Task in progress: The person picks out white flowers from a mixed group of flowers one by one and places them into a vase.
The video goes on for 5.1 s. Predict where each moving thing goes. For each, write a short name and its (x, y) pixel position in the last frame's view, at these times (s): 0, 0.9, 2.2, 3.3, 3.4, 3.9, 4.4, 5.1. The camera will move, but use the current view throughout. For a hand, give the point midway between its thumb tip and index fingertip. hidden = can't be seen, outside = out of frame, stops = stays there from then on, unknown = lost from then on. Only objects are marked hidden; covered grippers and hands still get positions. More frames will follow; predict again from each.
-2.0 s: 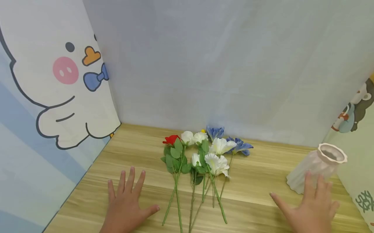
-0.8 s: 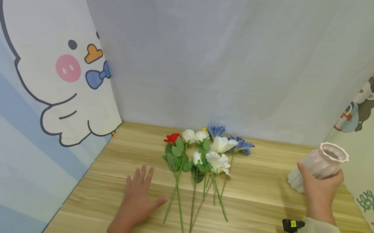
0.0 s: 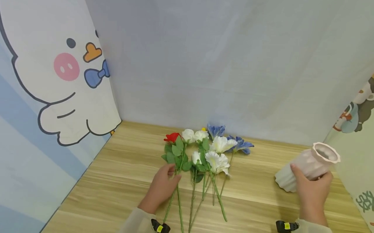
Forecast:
pale pink ribbed vase: (306, 168) (269, 166) (243, 168) stops
large open white rose: (188, 135) (188, 135) (179, 123) (141, 131) (137, 133) (136, 136) (129, 131) (123, 121)
left hand: (176, 165) (179, 168) (185, 165) (177, 155) (176, 153) (178, 152) (177, 143) (178, 130)
right hand: (297, 160) (262, 160) (236, 163) stops

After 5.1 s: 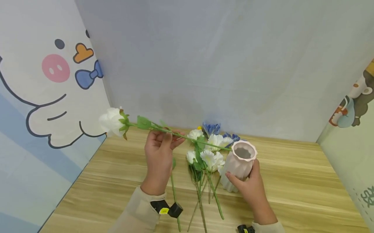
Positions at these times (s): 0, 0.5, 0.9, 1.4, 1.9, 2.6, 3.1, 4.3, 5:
large open white rose: (113, 122) (120, 118) (138, 107) (147, 110) (158, 110) (186, 108) (193, 103) (230, 119) (231, 131)
left hand: (170, 130) (177, 129) (192, 127) (199, 130) (208, 131) (222, 139) (224, 137) (230, 140) (217, 139)

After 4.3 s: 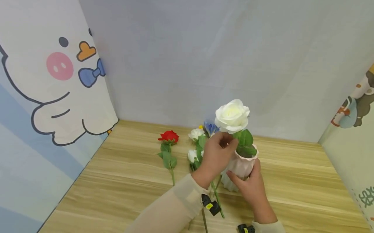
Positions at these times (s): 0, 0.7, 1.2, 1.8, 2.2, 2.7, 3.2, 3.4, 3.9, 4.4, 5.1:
large open white rose: (232, 116) (236, 127) stops
small white rosebud: (192, 156) (192, 156) (192, 156) (192, 156) (192, 156) (193, 156) (194, 154) (194, 152) (190, 143) (178, 138) (164, 135)
left hand: (231, 138) (218, 138) (200, 148) (195, 163) (196, 174) (195, 182) (195, 179) (195, 175) (194, 170) (196, 163) (194, 155)

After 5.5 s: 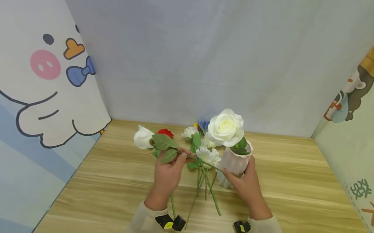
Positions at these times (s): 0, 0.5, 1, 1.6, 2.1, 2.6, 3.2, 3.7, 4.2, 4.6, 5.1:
small white rosebud: (144, 137) (120, 141) (122, 141) (143, 131) (156, 127) (169, 127) (182, 113) (191, 105) (177, 98) (177, 91) (172, 96)
left hand: (184, 148) (175, 138) (177, 138) (191, 135) (200, 134) (209, 137) (212, 132) (216, 128) (211, 120) (210, 113) (210, 114)

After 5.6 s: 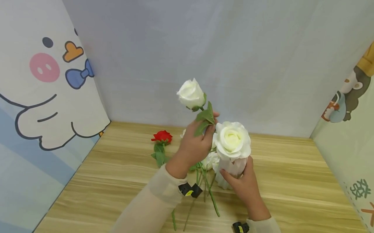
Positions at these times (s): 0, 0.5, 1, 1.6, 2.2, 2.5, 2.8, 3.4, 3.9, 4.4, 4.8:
small white rosebud: (191, 94) (200, 104) (198, 110) (208, 111) (206, 113) (211, 120) (221, 129) (228, 131) stops
left hand: (214, 120) (219, 129) (220, 136) (222, 135) (214, 130) (217, 130) (222, 139) (214, 141) (204, 156) (204, 163) (205, 167)

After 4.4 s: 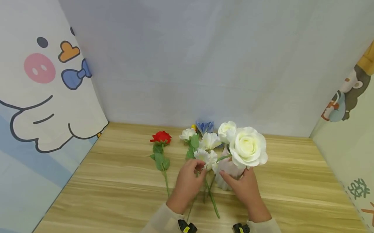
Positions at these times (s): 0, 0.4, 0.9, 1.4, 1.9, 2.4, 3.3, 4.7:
white ruffled flower with thin stem: (210, 141) (210, 141) (210, 141) (210, 142) (201, 131) (174, 131) (157, 138) (145, 125)
left hand: (203, 164) (205, 167) (203, 172) (203, 172) (203, 164) (197, 159) (189, 154) (184, 133)

